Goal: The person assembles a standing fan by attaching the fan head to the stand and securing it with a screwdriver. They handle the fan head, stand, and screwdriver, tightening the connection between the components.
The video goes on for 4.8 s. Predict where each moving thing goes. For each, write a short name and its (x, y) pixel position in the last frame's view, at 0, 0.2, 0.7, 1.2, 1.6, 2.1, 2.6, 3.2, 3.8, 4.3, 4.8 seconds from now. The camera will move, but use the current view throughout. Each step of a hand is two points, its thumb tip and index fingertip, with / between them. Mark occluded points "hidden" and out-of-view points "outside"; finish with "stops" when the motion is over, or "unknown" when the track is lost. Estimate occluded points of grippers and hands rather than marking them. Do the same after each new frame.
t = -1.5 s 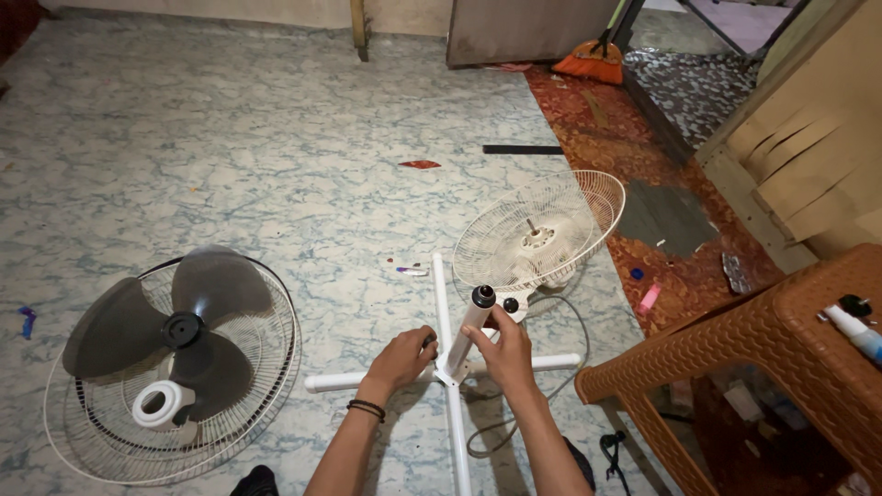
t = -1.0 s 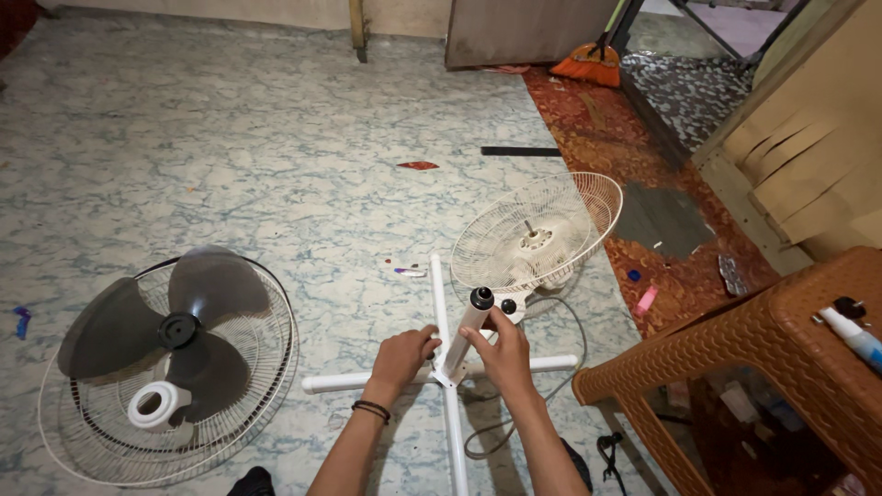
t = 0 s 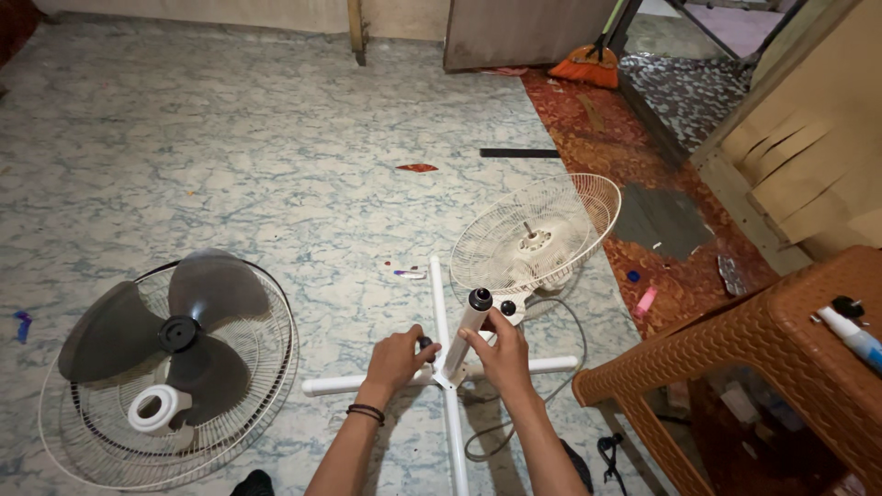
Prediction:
left hand: (435, 345)/(420, 345) (436, 342)/(425, 336) (439, 346)/(422, 348) (434, 348)/(434, 346) (437, 342)/(437, 331) (435, 347)/(429, 341) (438, 349)/(437, 344) (442, 344)/(433, 345) (442, 342)/(441, 336) (443, 345)/(420, 345) (440, 348)/(430, 348)

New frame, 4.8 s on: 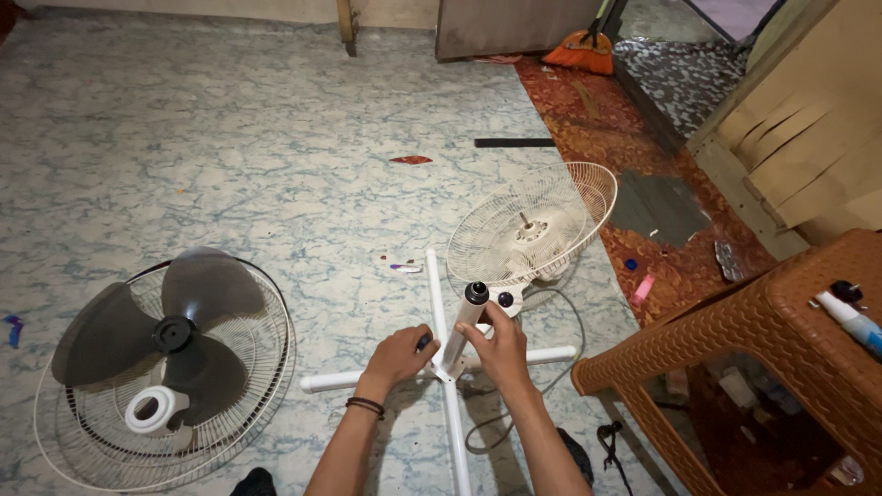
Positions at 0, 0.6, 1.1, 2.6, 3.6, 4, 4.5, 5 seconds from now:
left hand: (438, 342)/(428, 343) (438, 340)/(432, 335) (439, 341)/(436, 338) (441, 346)/(430, 345) (432, 336)/(415, 336) (430, 340)/(424, 333) (426, 335)/(419, 331) (424, 338)/(406, 345)

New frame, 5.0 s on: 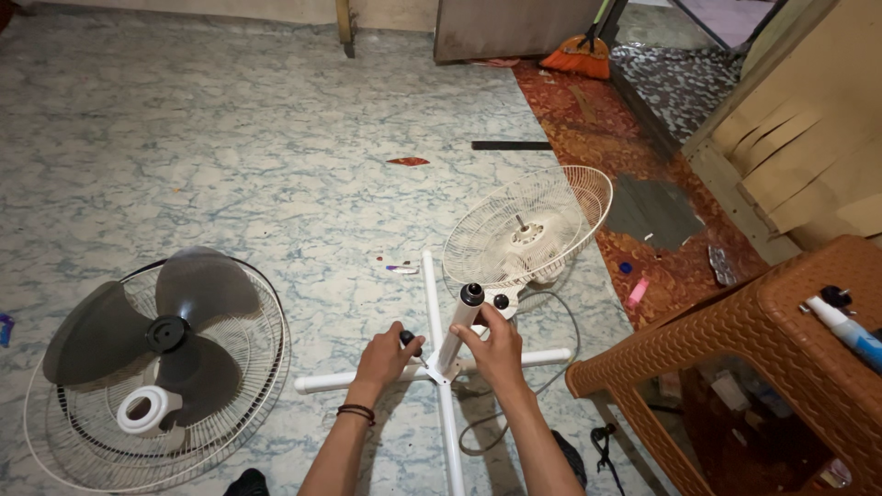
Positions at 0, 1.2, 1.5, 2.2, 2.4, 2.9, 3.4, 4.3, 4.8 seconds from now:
black-handled screwdriver: (412, 346) (406, 344) (395, 332) (352, 280) (379, 277) (468, 270) (644, 282) (819, 262) (834, 267)
small metal screw: hidden (429, 369) (424, 350) (414, 276) (456, 274) (557, 283) (826, 265) (866, 312) (856, 316)
left hand: (420, 338)/(402, 345) (403, 333)/(397, 337) (383, 322)/(382, 325) (310, 281)/(329, 277) (333, 273)/(353, 268) (413, 259)/(437, 253) (601, 274)/(609, 263) (788, 265)/(797, 249) (803, 273)/(811, 256)
right hand: (454, 328)/(466, 310) (454, 327)/(466, 309) (456, 327)/(467, 310) (516, 284)/(515, 268) (507, 279)/(512, 256) (565, 293)/(560, 281) (845, 272)/(844, 261) (876, 327)/outside (873, 319)/(875, 306)

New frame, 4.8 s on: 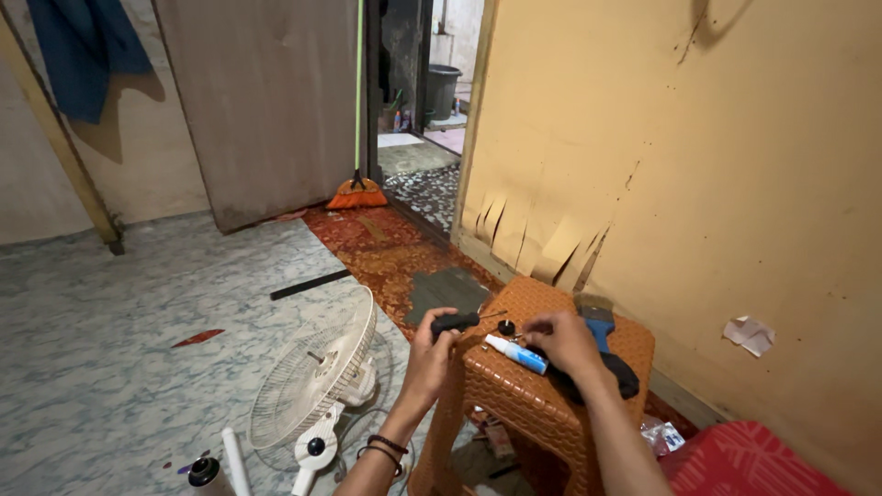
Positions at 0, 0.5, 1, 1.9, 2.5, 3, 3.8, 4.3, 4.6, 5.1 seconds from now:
white fan stand with cross base: (220, 485) (220, 485) (220, 485) (220, 485) (220, 485) (220, 485) outside outside outside outside
black-handled screwdriver: (467, 320) (473, 318) (432, 350) outside outside outside outside stops
left hand: (454, 332)/(457, 316) (470, 335)/(471, 313) (465, 358)/(455, 322) outside outside outside outside outside outside outside
right hand: (528, 338)/(527, 328) (498, 324)/(491, 296) (461, 346)/(444, 307) outside outside outside outside stops

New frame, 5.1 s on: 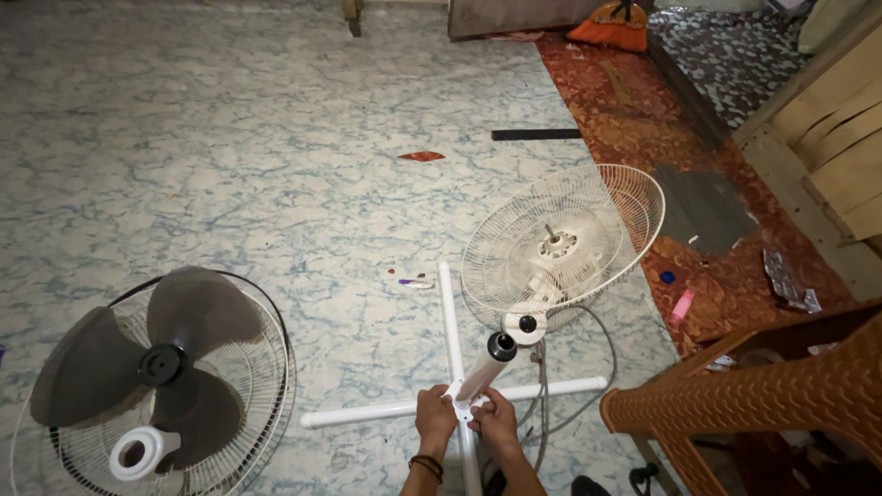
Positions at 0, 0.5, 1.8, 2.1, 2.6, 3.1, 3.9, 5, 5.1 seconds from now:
white fan stand with cross base: (469, 390) (466, 394) (464, 402) (446, 394) (440, 393) (443, 392) (427, 412) (421, 422) (420, 423)
black-handled screwdriver: (493, 485) (493, 485) (493, 485) (493, 485) (493, 485) outside hidden (481, 439) (470, 432)
left hand: (447, 392)/(448, 388) (448, 398)/(449, 376) (436, 435)/(406, 405) (462, 441)/(441, 420) (450, 447)/(434, 422) (448, 447)/(436, 424) (426, 467)/(419, 444) (405, 458)/(401, 426) (396, 445)/(394, 410)
right hand: (469, 405)/(472, 383) (471, 406)/(470, 396) (455, 477)/(471, 440) (440, 461)/(444, 446) (474, 470)/(472, 451) (486, 487)/(505, 464) (527, 452)/(532, 455) (472, 414)/(481, 393) (462, 410)/(469, 389)

